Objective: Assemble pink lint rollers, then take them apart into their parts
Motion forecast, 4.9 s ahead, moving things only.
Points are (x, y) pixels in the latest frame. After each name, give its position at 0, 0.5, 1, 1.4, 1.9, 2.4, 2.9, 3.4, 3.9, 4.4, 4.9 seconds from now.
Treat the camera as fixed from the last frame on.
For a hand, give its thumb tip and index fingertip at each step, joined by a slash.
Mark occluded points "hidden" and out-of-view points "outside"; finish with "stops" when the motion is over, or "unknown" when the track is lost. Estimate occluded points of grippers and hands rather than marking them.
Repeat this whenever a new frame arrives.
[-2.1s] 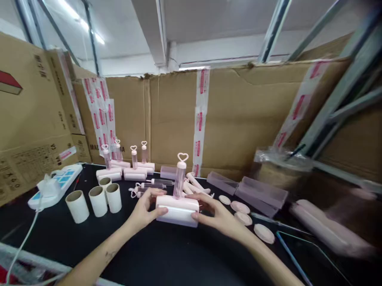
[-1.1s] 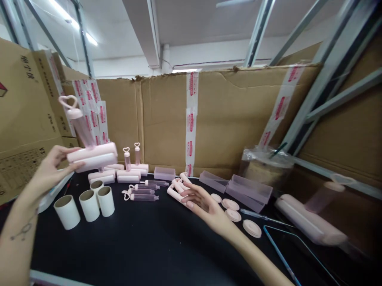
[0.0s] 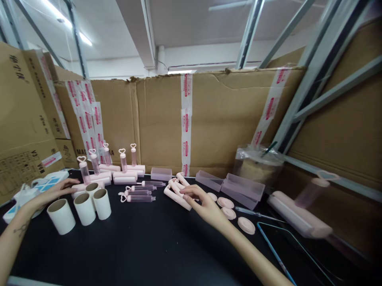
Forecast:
translucent handle with heart loop: (138, 199) (138, 199) (140, 201) (148, 200) (150, 209) (150, 213) (153, 216) (153, 217) (152, 214) (152, 220) (151, 218)
pink U-shaped roller frame: (177, 199) (177, 199) (175, 199) (174, 189) (170, 199) (169, 205) (169, 208) (169, 207) (168, 206) (168, 215) (169, 216)
right hand: (185, 195)/(181, 193) (182, 204)/(178, 196) (184, 204)/(181, 202) (180, 198)/(185, 201) (172, 214)/(167, 198) (173, 215)/(166, 203) (170, 218)/(167, 214) (171, 216)/(167, 211) (173, 213)/(167, 207) (170, 221)/(170, 217) (183, 201)/(182, 202)

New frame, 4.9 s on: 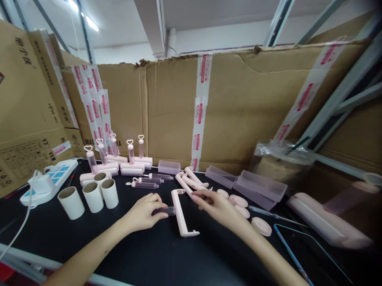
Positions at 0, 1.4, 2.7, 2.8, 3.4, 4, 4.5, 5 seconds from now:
pink U-shaped roller frame: (180, 213) (182, 224) stops
white adhesive paper roll: (110, 194) (112, 196) (166, 198) (166, 198) (167, 200) (173, 232) (167, 192) (168, 193)
round pink end cap: (223, 193) (221, 195) (186, 195) (185, 195) (183, 193) (170, 200) (148, 189) (149, 189)
left hand: (166, 214)/(169, 209) (114, 189)/(121, 179) (159, 191)/(158, 194) (158, 190)/(158, 194) (161, 192)/(158, 199) (169, 214)/(175, 194) (156, 191)/(157, 179) (157, 192)/(157, 180)
right hand: (193, 197)/(191, 197) (223, 194)/(223, 198) (186, 204)/(184, 192) (188, 200)/(184, 192) (183, 207)/(180, 186) (178, 208)/(177, 198) (232, 193)/(233, 194) (236, 196)/(232, 191)

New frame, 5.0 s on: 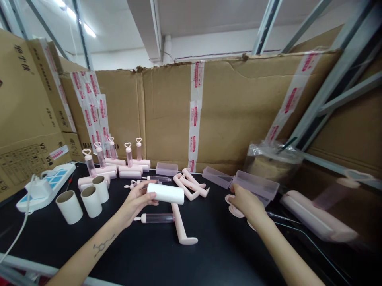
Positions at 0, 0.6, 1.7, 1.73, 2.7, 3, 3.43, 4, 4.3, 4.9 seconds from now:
translucent handle with heart loop: (156, 218) (156, 218) (156, 218) (156, 218) (157, 215) (156, 221) (156, 224) (161, 231) (161, 233) (177, 249)
pink U-shaped roller frame: (179, 222) (179, 222) (179, 222) (179, 222) (178, 220) (175, 219) (172, 201) (173, 203) (173, 203) (178, 213)
white adhesive paper roll: (165, 193) (166, 190) (167, 194) (167, 194) (188, 178) (193, 175) (186, 181) (180, 188) (181, 187) (180, 194)
round pink end cap: (147, 191) (148, 192) (149, 194) (149, 195) (170, 168) (175, 165) (169, 173) (163, 186) (163, 182) (163, 194)
round pink end cap: (231, 199) (185, 189) (185, 194) (185, 194) hidden hidden hidden hidden hidden hidden
left hand: (155, 193)/(155, 182) (156, 194)/(154, 183) (157, 195)/(156, 185) (157, 195)/(157, 185) (166, 217)/(166, 197) (163, 226)/(165, 213) (172, 216)/(168, 197) (176, 223)/(165, 191) (176, 223)/(166, 192) (175, 216)/(172, 207)
right hand: (231, 195)/(228, 190) (188, 194)/(191, 194) (185, 201)/(188, 200) (185, 201)/(188, 200) (203, 185)/(201, 182) (208, 180)/(206, 178) (202, 182)/(198, 181) (197, 186)/(191, 181) (198, 186)/(191, 182) (197, 188)/(190, 190)

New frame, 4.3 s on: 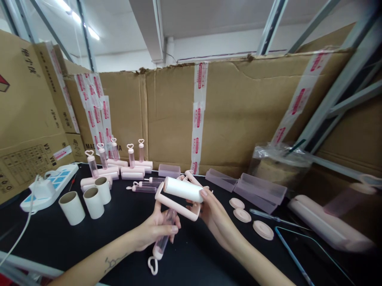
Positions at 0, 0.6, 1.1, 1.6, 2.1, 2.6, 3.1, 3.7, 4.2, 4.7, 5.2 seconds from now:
translucent handle with heart loop: (164, 237) (180, 255) (175, 259) (179, 258) (176, 261) (173, 262) (171, 265) (168, 254) (170, 259) stops
pink U-shaped roller frame: (176, 207) (181, 217) (176, 222) (176, 218) (176, 222) (174, 223) (174, 228) (171, 218) (174, 220) stops
white adhesive paper roll: (184, 190) (183, 197) (173, 202) (174, 204) (173, 207) (172, 209) (173, 211) (169, 204) (171, 203) stops
round pink end cap: (165, 184) (165, 196) hidden hidden hidden hidden hidden hidden hidden hidden hidden
round pink end cap: hidden hidden hidden (194, 204) (195, 207) (192, 210) (194, 212) hidden hidden hidden hidden
left hand: (179, 227)/(168, 195) (178, 220)/(175, 210) (168, 202)/(166, 197) (167, 202)/(167, 197) (167, 203)/(166, 201) (169, 206)/(165, 201) (169, 209)/(165, 204) (168, 207)/(161, 195) (168, 205)/(164, 194) stops
right hand: (202, 189)/(194, 184) (201, 191)/(193, 193) (191, 197)/(185, 194) (192, 200)/(188, 200) (192, 203)/(189, 204) (189, 205)/(193, 211) (190, 207)/(192, 208) (190, 203)/(187, 204) (185, 208)/(183, 198) (188, 206)/(183, 190) (192, 200)/(185, 193)

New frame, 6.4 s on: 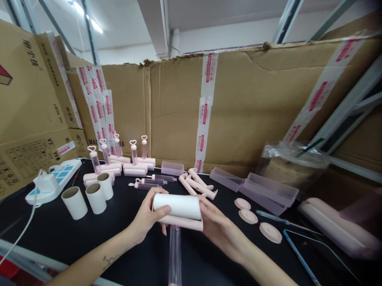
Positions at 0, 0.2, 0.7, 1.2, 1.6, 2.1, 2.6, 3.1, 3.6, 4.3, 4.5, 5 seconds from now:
translucent handle with heart loop: (175, 259) (169, 260) (178, 257) (181, 261) (179, 263) (175, 257) (173, 259) (172, 262) (172, 263) (176, 252) (174, 257) (185, 235)
pink U-shaped roller frame: (178, 222) (177, 225) (181, 221) (183, 225) (185, 230) (177, 220) (177, 224) (177, 228) (177, 229) (173, 214) (175, 218) (183, 203)
white adhesive paper roll: (177, 207) (174, 209) (179, 205) (193, 188) (187, 207) (175, 205) (174, 210) (175, 212) (174, 213) (170, 201) (173, 205) (183, 191)
round pink end cap: hidden (198, 216) hidden hidden hidden hidden (197, 213) (199, 218) (198, 219) (193, 202) (194, 207) (206, 193)
left hand: (171, 205)/(165, 194) (170, 206)/(166, 193) (176, 211)/(167, 188) (179, 222)/(169, 195) (181, 225)/(170, 190) (172, 204)/(166, 197) (172, 207)/(166, 200) (174, 210)/(166, 202) (175, 212)/(165, 204) (170, 203)/(161, 195) (172, 205)/(163, 198) (176, 215)/(176, 201)
right hand: (199, 202)/(189, 198) (197, 210)/(186, 202) (194, 206)/(188, 197) (204, 194)/(201, 192) (199, 200)/(201, 201) (195, 199)/(190, 208) (194, 202)/(192, 211) (194, 205)/(199, 212) (194, 206)/(202, 213) (192, 207)/(184, 201) (182, 216)/(179, 200) (194, 200)/(190, 194)

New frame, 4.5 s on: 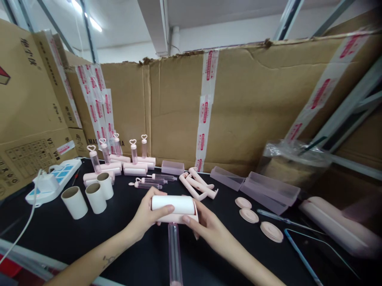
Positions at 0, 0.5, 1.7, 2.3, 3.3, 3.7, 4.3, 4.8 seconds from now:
translucent handle with heart loop: (175, 257) (186, 235) (173, 227) (170, 228) (168, 225) (167, 222) (165, 197) (162, 149)
pink U-shaped roller frame: (175, 218) (183, 203) (179, 196) (186, 206) (182, 200) (180, 195) (177, 198) (155, 168)
white adhesive paper roll: (173, 205) (183, 190) (181, 184) (193, 195) (189, 191) (184, 185) (182, 196) (151, 179)
round pink end cap: (195, 207) (207, 193) hidden hidden hidden hidden hidden hidden
translucent pink roller cover: (226, 179) (226, 179) (226, 147) (201, 177) (190, 190) (184, 183) (183, 197) (148, 185)
left hand: (173, 205)/(163, 198) (176, 215)/(176, 200) (174, 210)/(175, 206) (177, 216)/(180, 210) (174, 211)/(178, 205) (171, 206)/(175, 203) (165, 198)/(177, 200) (171, 254)/(184, 272)
right hand: (183, 216)/(179, 200) (195, 200)/(191, 194) (221, 145)/(222, 133) (216, 183)/(215, 175) (201, 198)/(195, 181) (194, 211)/(198, 180) (193, 206)/(188, 192) (161, 181)/(165, 169)

